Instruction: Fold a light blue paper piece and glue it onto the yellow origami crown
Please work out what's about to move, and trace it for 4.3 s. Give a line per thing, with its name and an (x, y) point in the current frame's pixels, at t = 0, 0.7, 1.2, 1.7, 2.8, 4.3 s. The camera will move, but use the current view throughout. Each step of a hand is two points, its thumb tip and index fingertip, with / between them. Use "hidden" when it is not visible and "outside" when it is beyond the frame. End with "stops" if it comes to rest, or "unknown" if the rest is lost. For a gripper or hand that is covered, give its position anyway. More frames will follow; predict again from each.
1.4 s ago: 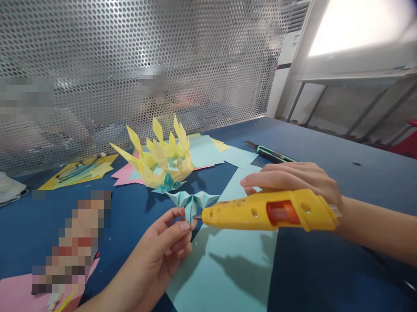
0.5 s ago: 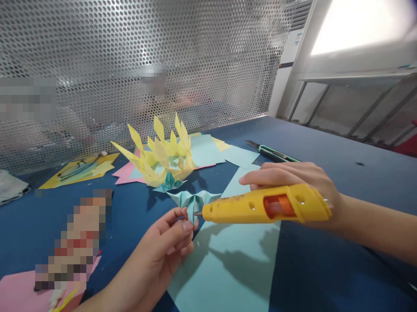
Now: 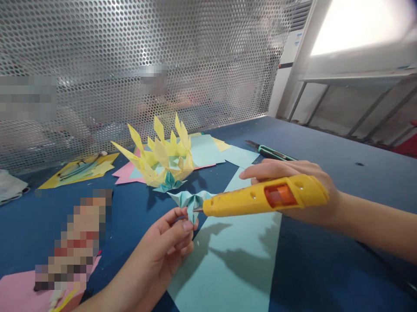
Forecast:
yellow hot glue gun: (267, 197) (263, 190) (262, 185) (263, 184) (265, 187) (278, 187)
right hand: (255, 183)/(246, 182) (254, 178)/(243, 177) (256, 176)/(244, 173) (256, 174)/(244, 171) (258, 173)/(243, 168) (251, 178)/(253, 174)

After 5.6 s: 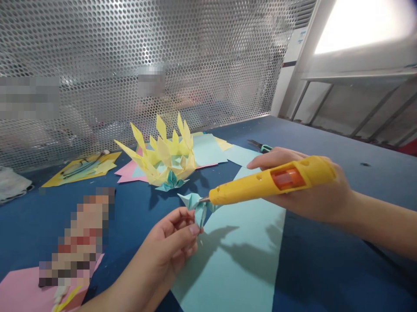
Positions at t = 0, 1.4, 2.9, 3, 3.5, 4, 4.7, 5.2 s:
yellow hot glue gun: (272, 181) (270, 175) (287, 187) (286, 194) (279, 218) (286, 220) (275, 183) (285, 174)
left hand: (205, 224)/(196, 225) (202, 221)/(193, 218) (201, 220)/(192, 217) (201, 221)/(192, 219) (203, 223)/(193, 222) (203, 222)/(191, 221) (201, 221)/(192, 219) (197, 218)/(187, 223)
right hand: (258, 176)/(252, 173) (259, 170)/(253, 165) (263, 168)/(261, 170) (263, 172)/(259, 175) (272, 188)/(252, 185) (280, 190)/(256, 185) (258, 175)/(256, 173) (259, 169)/(259, 165)

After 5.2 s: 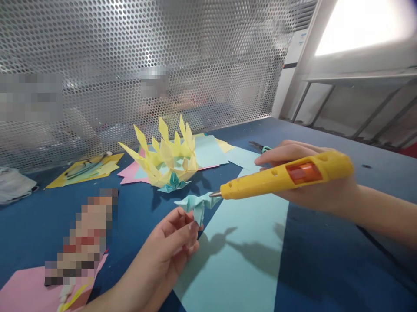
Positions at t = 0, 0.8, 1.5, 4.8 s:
yellow hot glue gun: (287, 176) (303, 130) (364, 134) (364, 134)
light blue folded paper piece: (199, 205) (223, 218) (291, 209) (247, 192)
left hand: (200, 218)/(190, 224) (210, 229)/(205, 230) (260, 191)/(278, 208) unknown
right hand: (260, 171)/(261, 167) (296, 136)/(298, 132) (292, 197)/(276, 198) (244, 190)/(236, 182)

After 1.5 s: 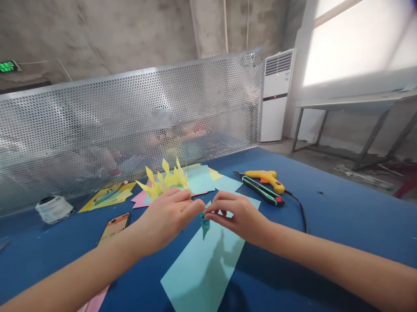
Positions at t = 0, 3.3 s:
right hand: (206, 215)/(205, 216) (206, 213)/(205, 208)

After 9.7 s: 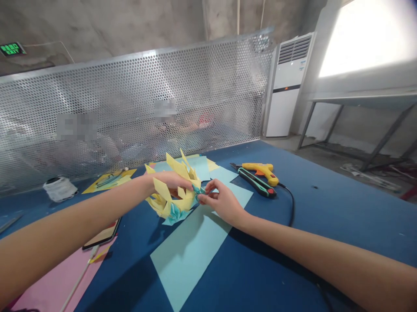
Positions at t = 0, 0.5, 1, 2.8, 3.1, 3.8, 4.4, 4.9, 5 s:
light blue folded paper piece: (199, 193) (192, 192) (191, 197) (181, 207) (180, 208) (185, 201) (192, 192) (191, 188) (192, 188)
yellow origami crown: (175, 194) (170, 190) (171, 192) (163, 200) (165, 200) (164, 196) (174, 185) (179, 182) (180, 182)
left hand: (197, 189)/(195, 190) (185, 191)/(185, 191) (183, 195)/(184, 195) (171, 203)/(163, 207) (172, 198)/(167, 203) (157, 183)/(164, 188) (135, 150)/(129, 145) (178, 208)/(177, 184) (179, 205)/(177, 185)
right hand: (199, 191)/(199, 187) (191, 193)/(188, 191) (190, 196)/(186, 195) (180, 203)/(178, 210) (179, 205)/(179, 210) (183, 200)/(186, 208) (188, 190)/(194, 195) (190, 189)/(191, 188) (190, 188)/(191, 188)

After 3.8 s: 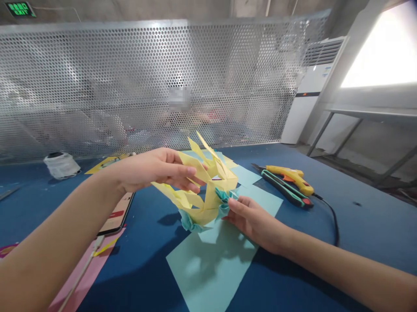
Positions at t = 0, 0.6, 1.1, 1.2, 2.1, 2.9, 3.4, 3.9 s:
light blue folded paper piece: (225, 199) (233, 189) (232, 184) (233, 184) (233, 193) (235, 200) stops
yellow origami crown: (202, 191) (209, 178) (217, 175) (217, 175) (215, 177) (207, 185) (209, 184) (211, 183)
left hand: (201, 171)/(203, 180) (172, 123)/(165, 116) (213, 207)/(216, 177) (213, 204)/(215, 178) (211, 178)/(197, 174) (169, 130)/(176, 138) (164, 133)/(170, 137) (154, 127)/(159, 126)
right hand: (226, 199)/(222, 208) (232, 187)/(233, 194) (233, 185)/(229, 184) (232, 184)/(229, 184) (228, 194)/(219, 187) (228, 198)/(222, 197) (230, 199)/(232, 199) (231, 205)/(225, 199)

